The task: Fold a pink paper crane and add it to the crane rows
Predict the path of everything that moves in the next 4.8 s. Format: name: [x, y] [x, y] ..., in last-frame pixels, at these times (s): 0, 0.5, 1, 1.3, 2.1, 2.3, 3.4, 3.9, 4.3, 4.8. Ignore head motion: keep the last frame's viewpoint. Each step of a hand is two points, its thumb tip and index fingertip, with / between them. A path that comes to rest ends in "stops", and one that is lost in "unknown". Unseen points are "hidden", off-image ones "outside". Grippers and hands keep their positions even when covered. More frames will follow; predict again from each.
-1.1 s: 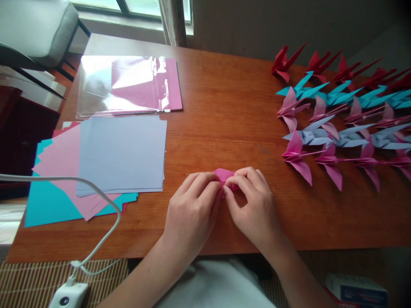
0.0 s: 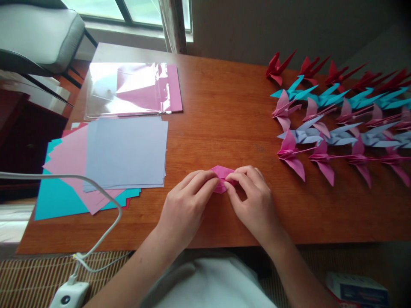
pink folded origami paper: [222, 178] [217, 178] [216, 177] [219, 179] [217, 182] stops
left hand: [210, 186]/[221, 182] [218, 218]/[228, 197] [211, 211]/[218, 190] [208, 204]/[217, 183] [205, 207]/[217, 193] [206, 205]/[217, 194] [209, 200]/[213, 195] [210, 196]/[214, 194] [210, 194]/[214, 195] [211, 192]/[215, 193]
right hand: [230, 181]/[226, 184] [229, 183]/[220, 168] [231, 189]/[223, 176] [221, 213]/[213, 196] [221, 197]/[217, 196] [221, 196]/[217, 197] [222, 197]/[218, 197] [224, 193]/[219, 196] [224, 190]/[220, 195] [223, 189]/[219, 193]

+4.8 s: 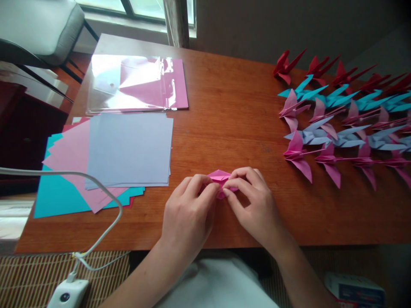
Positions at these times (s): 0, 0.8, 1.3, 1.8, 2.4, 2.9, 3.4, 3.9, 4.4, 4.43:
left hand: [217, 192]/[221, 193] [217, 191]/[218, 192] [217, 191]/[219, 192] [217, 189]/[218, 192] [217, 189]/[217, 193] [215, 189]/[216, 193] [215, 189]/[217, 192] [209, 217]/[224, 198] [222, 225]/[229, 203] [223, 226]/[229, 203]
right hand: [229, 188]/[225, 193] [228, 189]/[226, 194] [228, 188]/[226, 193] [228, 188]/[226, 191] [227, 188]/[225, 191] [237, 187]/[227, 189] [231, 187]/[227, 188] [231, 188]/[222, 177] [229, 191]/[218, 181] [229, 191]/[218, 181]

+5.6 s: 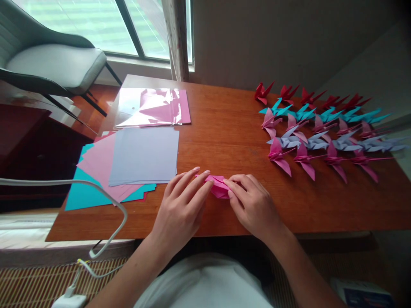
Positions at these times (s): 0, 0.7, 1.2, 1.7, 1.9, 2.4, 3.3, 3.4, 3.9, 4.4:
left hand: [202, 195]/[216, 182] [205, 183]/[212, 177] [213, 190]/[221, 183] [216, 196]/[221, 192] [215, 198]/[222, 191] [213, 194]/[219, 190] [215, 190]/[220, 188] [216, 192]/[220, 191] [215, 194]/[220, 193] [217, 189]/[221, 187]
right hand: [230, 191]/[222, 181] [232, 176]/[227, 176] [226, 179]/[219, 177] [225, 194]/[219, 188] [225, 196]/[219, 190] [227, 191]/[220, 193] [226, 187]/[222, 190] [225, 191]/[218, 191] [224, 191]/[221, 193] [225, 187]/[222, 189]

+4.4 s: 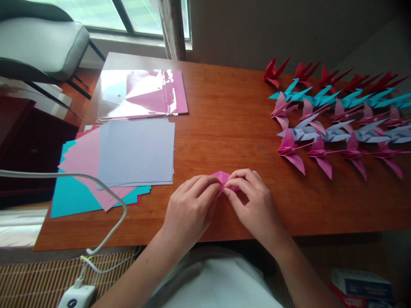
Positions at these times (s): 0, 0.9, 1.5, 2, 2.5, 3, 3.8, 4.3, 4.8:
left hand: [219, 191]/[224, 188] [219, 190]/[222, 189] [219, 189]/[223, 187] [217, 188]/[222, 188] [218, 189]/[224, 187] [218, 188]/[224, 187] [214, 214]/[227, 201] [229, 221]/[226, 196] [211, 209]/[215, 190]
right hand: [228, 188]/[225, 190] [229, 186]/[224, 188] [229, 185]/[224, 187] [229, 185]/[223, 188] [232, 186]/[223, 186] [240, 185]/[224, 185] [239, 187]/[223, 179] [239, 192]/[226, 180] [226, 214]/[217, 198]

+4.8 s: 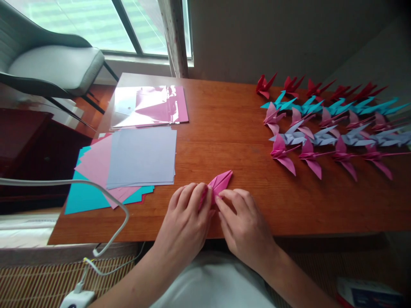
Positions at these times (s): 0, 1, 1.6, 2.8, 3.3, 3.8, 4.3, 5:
left hand: [209, 207]/[213, 190] [205, 204]/[215, 190] [208, 197]/[214, 194] [210, 192]/[213, 193] [209, 191]/[212, 191] [210, 191]/[212, 192] [208, 192]/[213, 191] [202, 210]/[217, 197]
right hand: [222, 212]/[214, 197] [221, 198]/[213, 194] [221, 196]/[215, 198] [221, 190]/[219, 193] [221, 189]/[219, 193] [221, 190]/[218, 192] [227, 189]/[218, 188] [223, 189]/[217, 188]

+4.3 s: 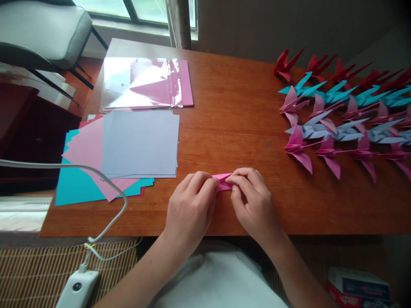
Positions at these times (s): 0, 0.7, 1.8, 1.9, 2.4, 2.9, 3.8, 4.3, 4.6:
pink folded origami paper: [222, 181] [217, 182] [226, 184] [228, 187] [228, 189] [230, 186] [229, 190] [233, 194] [234, 206]
left hand: [214, 187]/[218, 187] [207, 208]/[225, 195] [209, 205]/[212, 188] [213, 202]/[214, 184] [233, 203]/[240, 202] [229, 202]/[236, 206] [230, 214]/[239, 208] [228, 212]/[237, 208] [224, 213]/[238, 203]
right hand: [235, 185]/[225, 184] [230, 184]/[224, 184] [235, 187]/[233, 185] [238, 190]/[238, 186] [245, 198]/[241, 196] [240, 199]/[236, 199] [238, 207]/[234, 201] [239, 204]/[237, 205] [241, 212]/[237, 212]

